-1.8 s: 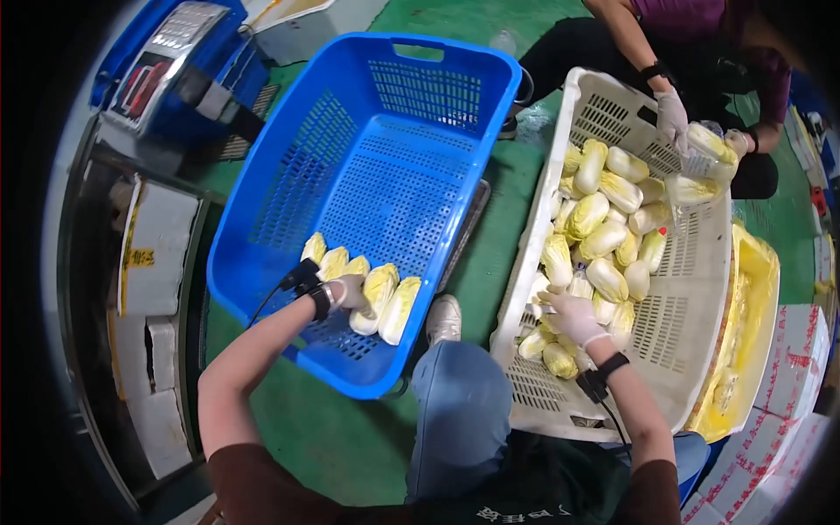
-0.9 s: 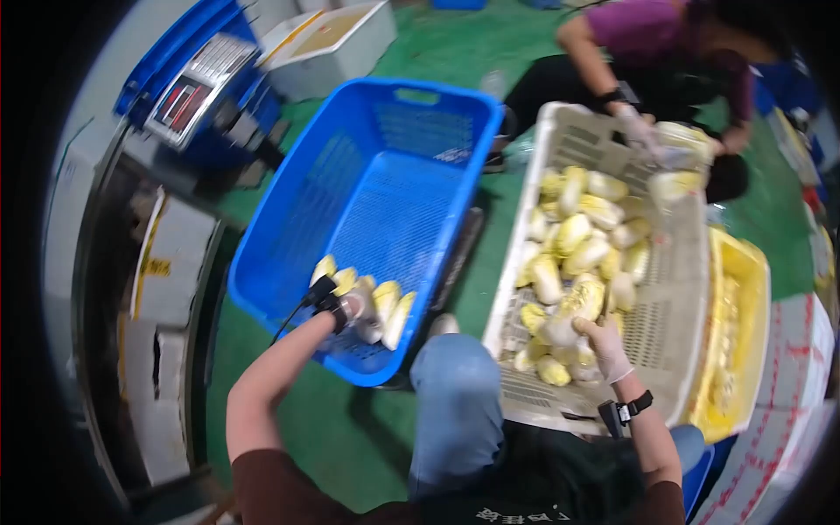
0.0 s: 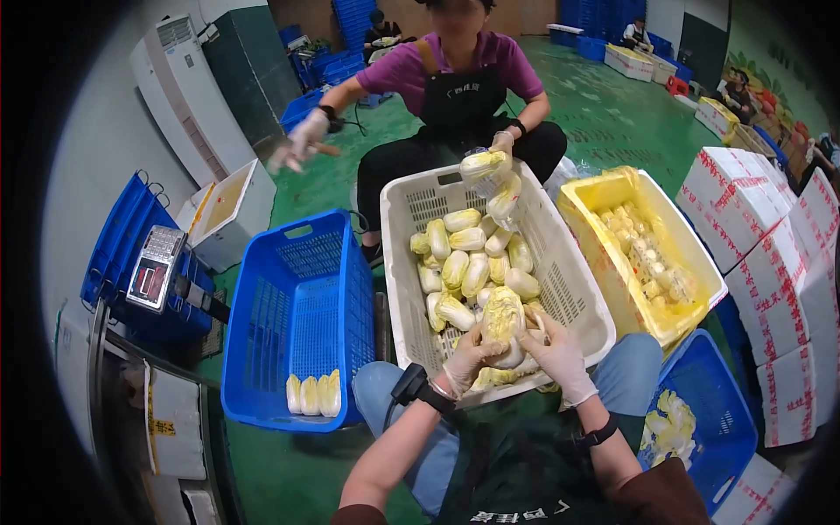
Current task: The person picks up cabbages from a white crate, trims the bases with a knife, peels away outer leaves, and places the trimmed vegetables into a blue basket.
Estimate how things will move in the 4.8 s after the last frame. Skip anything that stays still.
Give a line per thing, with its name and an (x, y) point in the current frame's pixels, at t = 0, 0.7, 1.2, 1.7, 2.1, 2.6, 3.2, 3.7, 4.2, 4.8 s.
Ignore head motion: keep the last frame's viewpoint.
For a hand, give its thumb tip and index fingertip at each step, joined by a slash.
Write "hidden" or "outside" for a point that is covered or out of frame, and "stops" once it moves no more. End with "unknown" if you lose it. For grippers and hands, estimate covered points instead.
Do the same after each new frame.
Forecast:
pale yellow napa cabbage: (503, 325) (494, 326) (480, 315) (478, 317) (485, 323) (508, 323) (508, 326) (510, 335) (503, 325) (501, 324)
small knife: (532, 322) (512, 329) (498, 334) (509, 337) (517, 340) (536, 332) (559, 322) (560, 314) hidden hidden
left hand: (506, 343)/(508, 319) (491, 331)/(498, 319) (467, 316)/(487, 305) (479, 324)/(484, 308) (499, 345)/(486, 315) (490, 333)/(500, 318) (485, 326)/(505, 316) (501, 346)/(509, 322) (499, 340)/(499, 316) (499, 341)/(494, 314)
right hand: (522, 333)/(530, 311) (523, 331)/(529, 312) (507, 341)/(520, 306) (546, 319)/(548, 298) (517, 349)/(517, 321) (530, 349)/(520, 349) (530, 326)/(530, 312) (534, 320)/(536, 308) (518, 338)/(529, 327) (518, 331)/(534, 332)

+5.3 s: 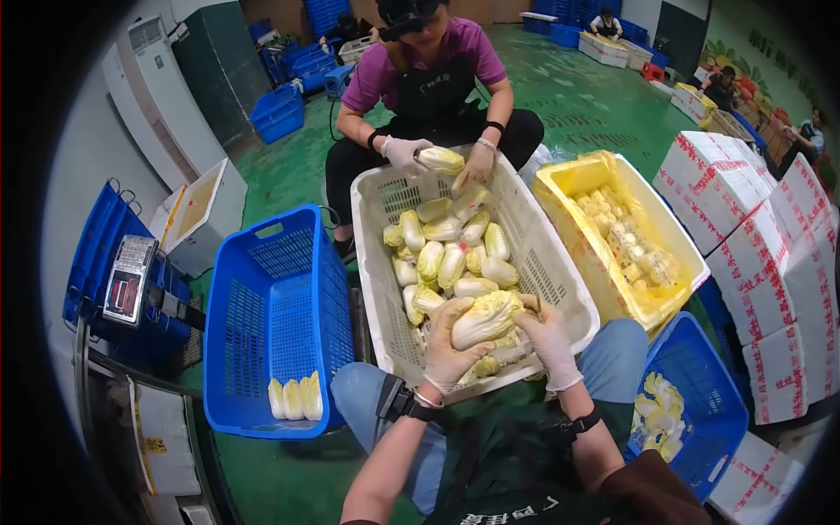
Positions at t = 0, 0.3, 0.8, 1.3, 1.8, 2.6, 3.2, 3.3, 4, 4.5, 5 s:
pale yellow napa cabbage: (486, 319) (493, 332) (486, 322) (443, 300) (504, 334) (497, 327) (487, 334) (485, 333) (442, 315) (464, 314) (465, 321)
small knife: hidden hidden hidden (650, 293) (621, 292) (573, 289) (563, 300) (567, 301) (643, 317) (596, 318) (543, 318)
cabbage leaf: hidden hidden (518, 304) (595, 326) hidden hidden hidden hidden hidden hidden hidden
cabbage leaf: hidden hidden hidden hidden hidden hidden (521, 319) (521, 319) (571, 323) hidden hidden
left hand: (492, 344)/(468, 304) (498, 358)/(483, 310) (489, 343)/(484, 310) (411, 310)/(463, 296) (508, 374)/(498, 317) (468, 329)/(500, 323) (476, 336)/(492, 321) (469, 331)/(484, 316) (432, 313)/(448, 299) (457, 322)/(468, 303) (469, 337)/(464, 306)
right hand: (514, 314)/(514, 298) (524, 323)/(524, 312) (510, 306)/(509, 298) (632, 287)/(619, 290) (604, 332)/(616, 302) (555, 297)/(539, 295) (537, 297)/(532, 297) (539, 296)/(532, 299) (618, 301)/(614, 295) (652, 344)/(666, 322) (501, 324)/(500, 314)

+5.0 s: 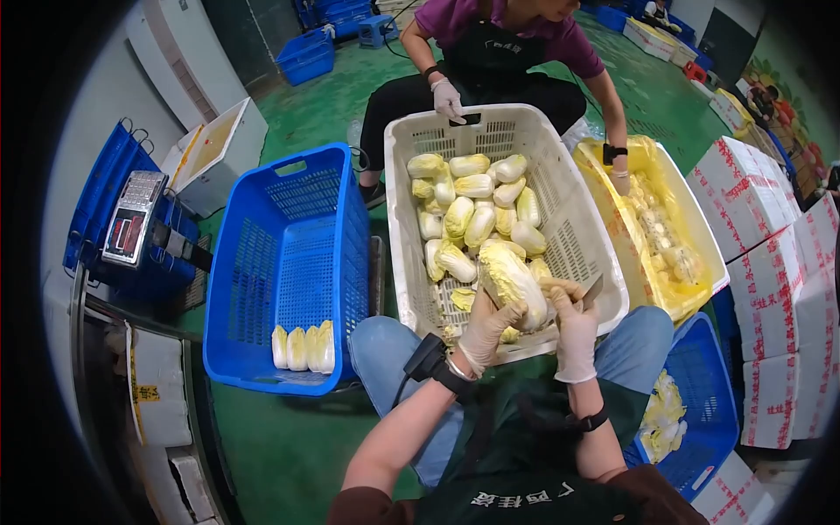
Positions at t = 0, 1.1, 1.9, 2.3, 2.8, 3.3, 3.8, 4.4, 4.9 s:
pale yellow napa cabbage: (512, 283) (515, 288) (472, 275) (495, 274) (491, 274) (492, 273) (499, 276) (324, 247) (304, 346)
small knife: (592, 293) (605, 270) (710, 308) (631, 305) (500, 295) (504, 298) (508, 301) hidden hidden
cabbage leaf: hidden (557, 292) (645, 336) hidden hidden hidden hidden hidden hidden
left hand: (519, 302)/(509, 268) (529, 309)/(513, 267) (439, 270)/(475, 260) (480, 268)/(500, 260) (476, 272)/(503, 265) (472, 273)/(497, 262) (470, 272)/(501, 269) (319, 264)/(326, 236) (307, 351)/(300, 344)
right hand: (549, 292)/(548, 282) (579, 271)/(570, 263) (683, 304)/(676, 308) (673, 349)/(676, 327) (513, 305)/(522, 263) (573, 287)/(585, 264) (511, 310)/(535, 265) (592, 289)/(584, 277) (498, 263)/(504, 251)

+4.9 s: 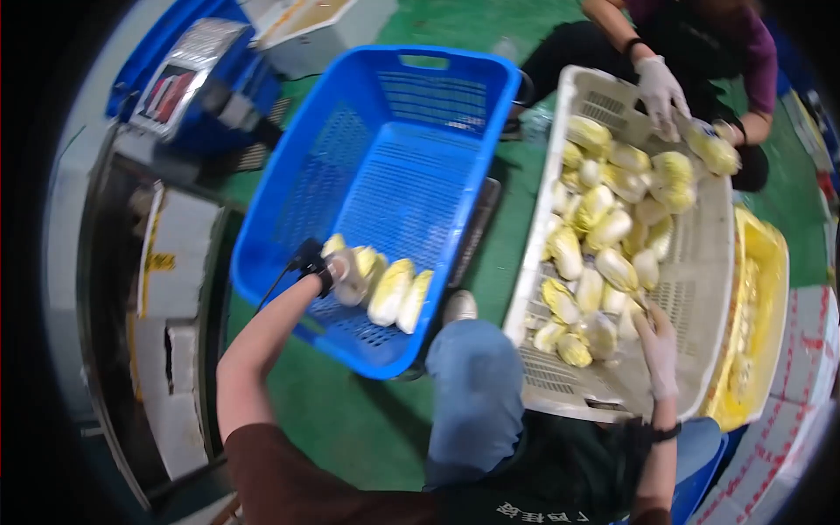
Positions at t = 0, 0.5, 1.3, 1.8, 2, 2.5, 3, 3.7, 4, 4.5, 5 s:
plump napa cabbage: hidden hidden (692, 361) (666, 338) (674, 357) (682, 372) (681, 380) (675, 352) (673, 350) (667, 368) (670, 376)
small knife: hidden hidden (751, 344) (729, 434) (741, 447) hidden hidden (740, 431) (772, 488) (663, 406) (667, 401)
cabbage leaf: hidden hidden hidden (704, 407) (720, 424) (746, 508) hidden hidden hidden hidden hidden
cabbage leaf: hidden hidden hidden hidden hidden hidden hidden (720, 406) outside hidden hidden
left hand: (365, 289)/(359, 275) (359, 287)/(363, 270) (662, 402)/(677, 327) (659, 350)/(665, 330) (658, 374)/(682, 342) (664, 388)/(685, 355) (671, 408)/(681, 361) (663, 369)/(672, 331) (661, 350)/(671, 324) (655, 344)/(669, 340) (665, 356)/(675, 348)
right hand: (636, 317)/(644, 302) (553, 250)/(564, 225) (707, 370)/(721, 318) (718, 418)/(722, 413) (736, 433)/(736, 429) (748, 505)/(753, 514) (722, 412)/(732, 389) (741, 414)/(733, 402) (760, 500)/(781, 478) (666, 414)/(710, 387) (674, 408)/(708, 379)

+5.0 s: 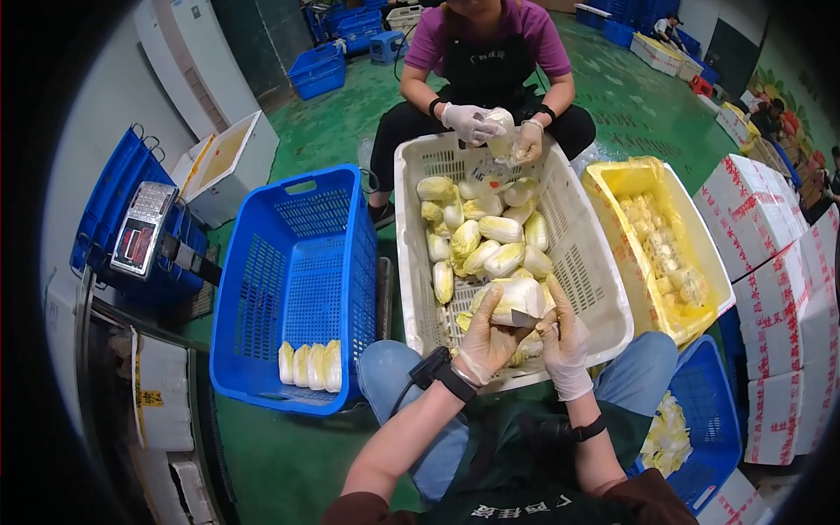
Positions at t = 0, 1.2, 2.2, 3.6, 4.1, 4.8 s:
plump napa cabbage: (514, 301) (322, 290) (300, 359) (287, 366) stops
leafy napa cabbage: hidden hidden (473, 252) (529, 323) stops
small knife: (525, 319) hidden (479, 268) (565, 319) (575, 318) (587, 316)
left hand: (494, 288)/(515, 283) (326, 276)/(357, 243) (296, 365)/(286, 344) (540, 357)/(515, 305) (540, 356)/(516, 306) (540, 356)/(508, 303)
right hand: (537, 321)/(552, 284) (595, 306)/(597, 290) (491, 270)/(484, 248) (554, 330)/(557, 303) (558, 318)/(559, 299) (559, 314)/(553, 309)

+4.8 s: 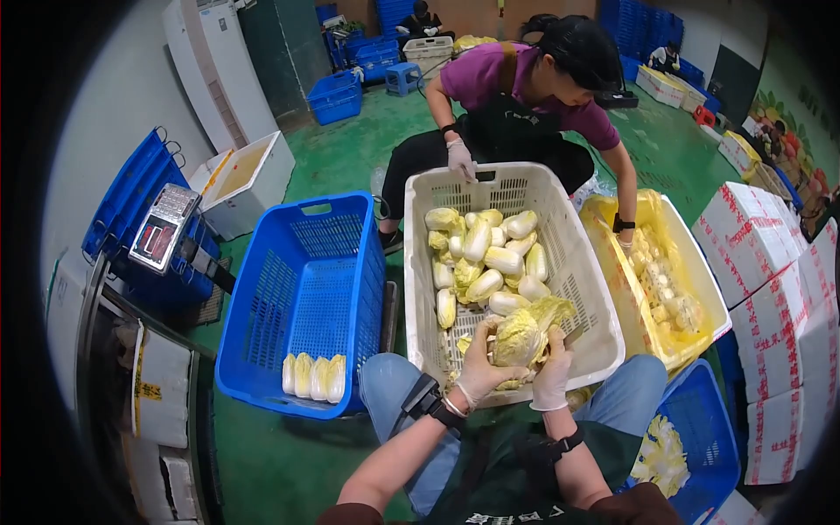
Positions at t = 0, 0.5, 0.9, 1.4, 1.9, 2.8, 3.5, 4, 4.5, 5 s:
leafy napa cabbage: (517, 337) (504, 320) (506, 323) (495, 311) (492, 327) (518, 334) (514, 334) (516, 340) (517, 341) (483, 313)
small knife: (575, 335) (573, 332) (572, 330) (571, 328) hidden hidden (553, 332) (603, 336) (657, 338) (709, 339)
bunch of cabbage leaves: (551, 314) (569, 312) (540, 311) (558, 319) (547, 326) (554, 324) (550, 324) (554, 324) (550, 328) (722, 383)
left hand: (528, 370)/(500, 321) (511, 348)/(502, 313) (519, 349)/(498, 313) (502, 339)/(489, 306) (504, 341)/(496, 319) (512, 340)/(515, 321) (515, 346)/(508, 319) (518, 350)/(511, 321) (509, 343)/(519, 325) (458, 314)/(488, 301)
right hand: (548, 333)/(543, 328) (568, 328)/(558, 334) (522, 331)/(534, 311) (549, 333)/(553, 323) (520, 346)/(528, 336) (559, 331)/(559, 321) (527, 341)/(531, 325) (539, 348)/(540, 332) (543, 347)/(542, 334) (702, 376)/(710, 326)

